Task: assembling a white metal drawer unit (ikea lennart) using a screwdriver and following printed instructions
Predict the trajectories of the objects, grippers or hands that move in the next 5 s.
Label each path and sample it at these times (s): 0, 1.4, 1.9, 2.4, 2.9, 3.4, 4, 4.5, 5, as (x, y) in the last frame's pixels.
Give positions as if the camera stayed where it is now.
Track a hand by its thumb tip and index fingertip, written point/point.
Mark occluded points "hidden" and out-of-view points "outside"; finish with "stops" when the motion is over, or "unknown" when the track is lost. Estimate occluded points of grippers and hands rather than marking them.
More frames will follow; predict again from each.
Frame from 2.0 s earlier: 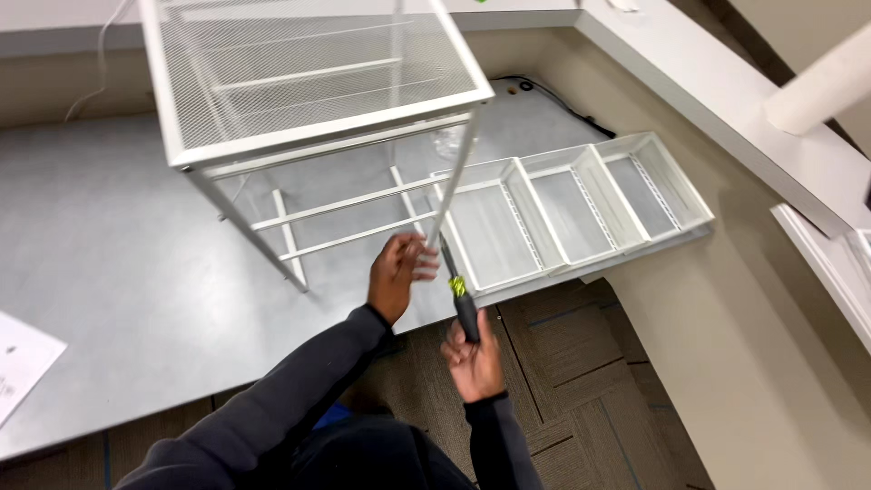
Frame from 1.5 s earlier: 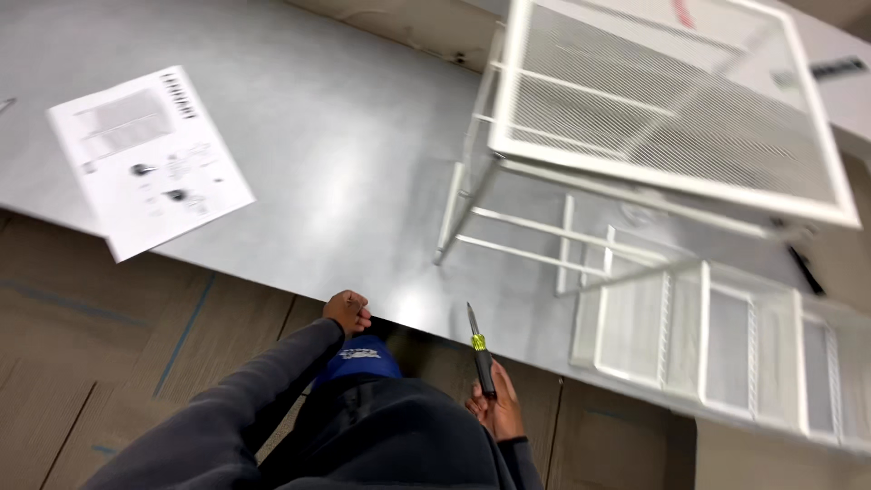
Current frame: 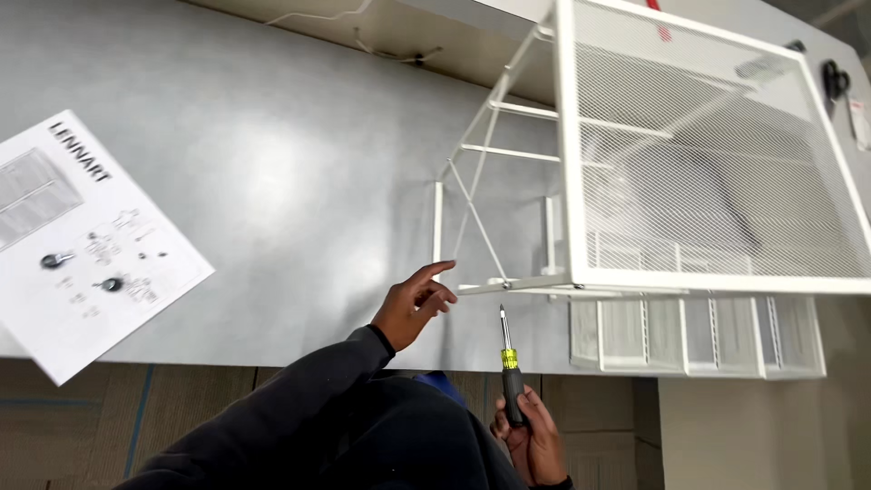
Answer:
black and yellow screwdriver: (510, 365) (565, 399) (560, 398) (568, 399) (564, 396) (563, 395) (559, 396) (563, 392) (564, 387)
left hand: (443, 293)/(453, 266) (571, 288)/(589, 287) (569, 297)/(590, 278) (575, 300)/(594, 280) (572, 303)/(587, 288) (559, 300)/(569, 275) (558, 301)/(563, 282) (565, 300)/(571, 290) (564, 296)/(576, 272)
right hand: (523, 397)/(516, 394) (591, 452)/(532, 408) (591, 456)/(530, 409) (599, 457)/(536, 412) (596, 448)/(532, 406) (594, 450)/(532, 406) (592, 450)/(530, 407) (598, 441)/(536, 414) (546, 428)/(585, 396)

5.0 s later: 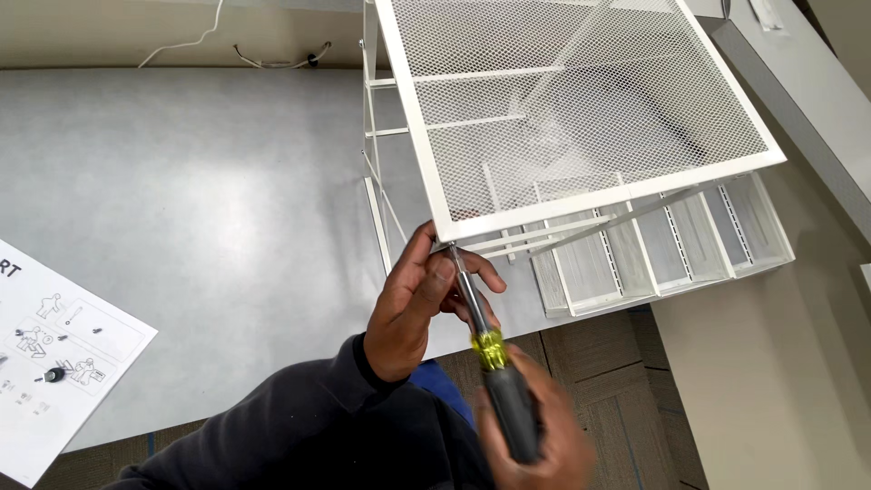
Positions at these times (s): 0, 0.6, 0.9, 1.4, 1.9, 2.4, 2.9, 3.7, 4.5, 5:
black and yellow screwdriver: (491, 351) (491, 361) (490, 359) (477, 348) (460, 348) (442, 337) (446, 331) (445, 336) (449, 335) (439, 328)
small metal screw: (450, 244) (459, 252) (456, 249) (444, 250) (435, 249) (424, 238) (425, 229) (425, 232) (425, 234) (423, 224)
left hand: (447, 265)/(467, 236) (466, 333)/(432, 236) (485, 359)/(489, 328) (480, 342)/(490, 313) (459, 325)/(470, 292) (441, 327)/(451, 256) (457, 332)/(468, 276) (469, 332)/(466, 258) (467, 331)/(456, 243) (462, 324)/(448, 235)
right hand: (483, 396)/(512, 354) (479, 390)/(501, 387) (470, 432)/(530, 375) (459, 442)/(494, 384) (434, 434)/(458, 385) (475, 392)/(408, 419) (478, 373)/(419, 386) (482, 376)/(419, 386) (466, 386)/(430, 370) (465, 365)/(413, 370)

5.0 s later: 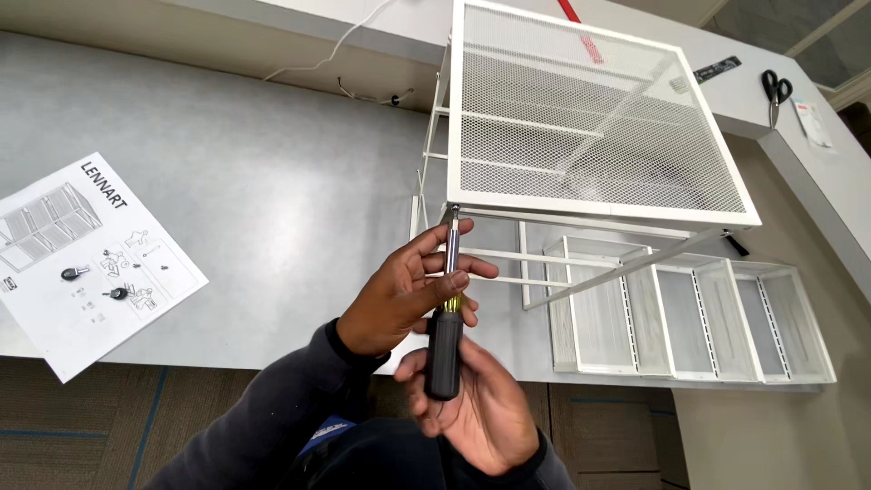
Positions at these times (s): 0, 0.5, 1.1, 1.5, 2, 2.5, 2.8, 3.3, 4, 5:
black and yellow screwdriver: (448, 305) (457, 303) (460, 299) (457, 293) (448, 289) (448, 285) (445, 279) (440, 297) (462, 326) (469, 329)
small metal screw: (455, 208) (456, 212) (455, 210) (452, 205) (450, 201) (446, 193) (440, 187) (437, 189) (440, 184) (432, 185)
left hand: (466, 278)/(473, 222) (459, 263)/(468, 219) (450, 202)/(478, 216) (446, 194)/(478, 210) (445, 183)/(477, 209) (434, 173)/(473, 208) (449, 174)/(470, 200) (436, 181)/(462, 211) (436, 181)/(447, 193) (426, 185)/(441, 192)
right hand: (463, 340)/(417, 336) (474, 337)/(429, 337) (493, 311)/(427, 316) (486, 311)/(418, 316) (464, 313)/(429, 322) (470, 304)/(423, 301) (450, 307)/(442, 312) (455, 317)/(419, 315) (474, 344)/(443, 341) (477, 345)/(454, 343)

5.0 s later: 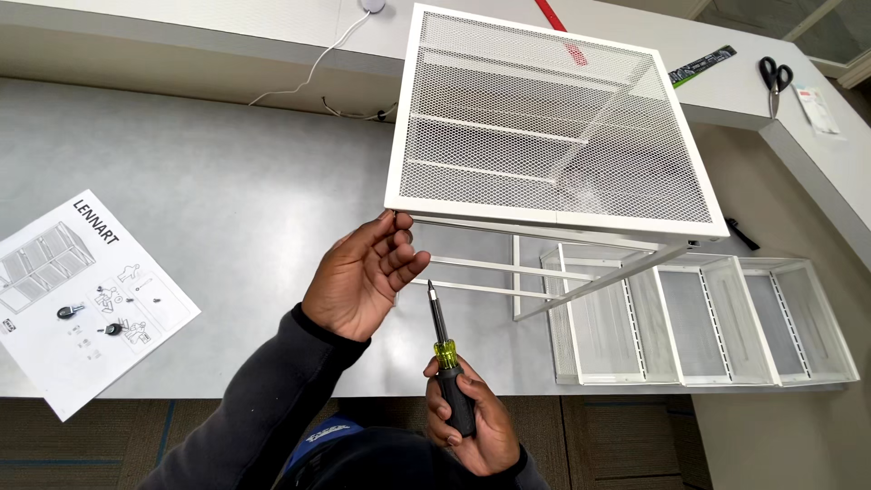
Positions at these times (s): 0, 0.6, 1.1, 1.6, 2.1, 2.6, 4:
black and yellow screwdriver: (446, 358) (453, 361) (437, 354) (452, 344) (460, 348) (490, 368) hidden
white mesh top panel: (547, 120) (547, 120) (547, 120) (547, 120) (547, 120) (537, 128) (830, 405)
small metal screw: (395, 215) hidden hidden (158, 345) hidden hidden hidden
left hand: (388, 216)/(404, 221) (368, 264)/(374, 287) (228, 370)/(241, 376) (160, 333)/(168, 333) (322, 304)/(322, 294) (411, 149)/(425, 145) (691, 362)/(711, 342)
right hand: (455, 375)/(431, 374) (462, 377)/(437, 376) (445, 366)/(425, 369) (458, 355)/(440, 357) (458, 359)/(447, 356) (482, 383)/(475, 378) unknown

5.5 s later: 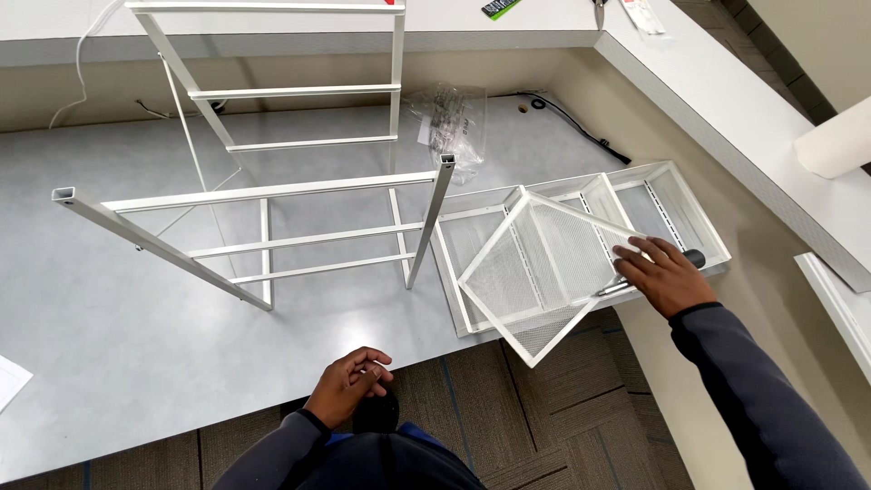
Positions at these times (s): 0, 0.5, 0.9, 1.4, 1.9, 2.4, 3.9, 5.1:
black and yellow screwdriver: (653, 274) (643, 279) (636, 272) (611, 297) (556, 363) (346, 378) (191, 391) (218, 413)
white metal drawer unit frame: (286, 163) (286, 163) (286, 163) (286, 163) (286, 163) (288, 154) outside (50, 228)
left hand: (378, 368)/(389, 365) (350, 366)/(359, 364) (332, 360)/(339, 348) (230, 326)/(233, 304) (143, 261)/(152, 256) (213, 174)/(232, 179) (77, 229)/(101, 238) (206, 255)/(190, 214)
right hand: (631, 272)/(617, 262) (636, 270)/(629, 263) (638, 281)/(628, 267) (607, 305)/(613, 292) (548, 359)/(558, 353) (331, 349)/(326, 346) (189, 334)/(213, 317) (189, 444)/(239, 395)

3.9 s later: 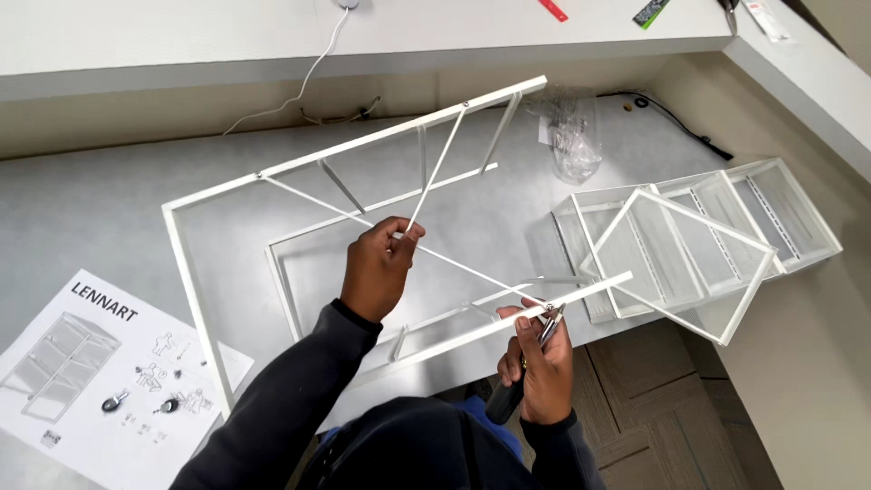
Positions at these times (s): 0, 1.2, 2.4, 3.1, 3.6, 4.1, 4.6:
black and yellow screwdriver: (527, 365) (531, 383) (631, 272) (603, 257) (607, 253) (592, 253) (595, 248)
white metal drawer unit frame: (374, 238) (420, 231) (436, 231) stops
small metal screw: (548, 305) (548, 305) (548, 305) (548, 305) (548, 292) (548, 279) (553, 279)
left hand: (414, 229)/(422, 236) (469, 250)/(455, 213) (531, 293)/(536, 262) (532, 292)/(534, 261) (631, 264)/(654, 237) (616, 257)/(616, 241) (650, 250)/(637, 228)
right hand: (522, 317)/(522, 303) (523, 408)/(537, 369) (638, 279)/(658, 253) (620, 263)/(614, 227) (598, 253)/(579, 231) (565, 277)/(566, 238) (558, 271)/(567, 239)

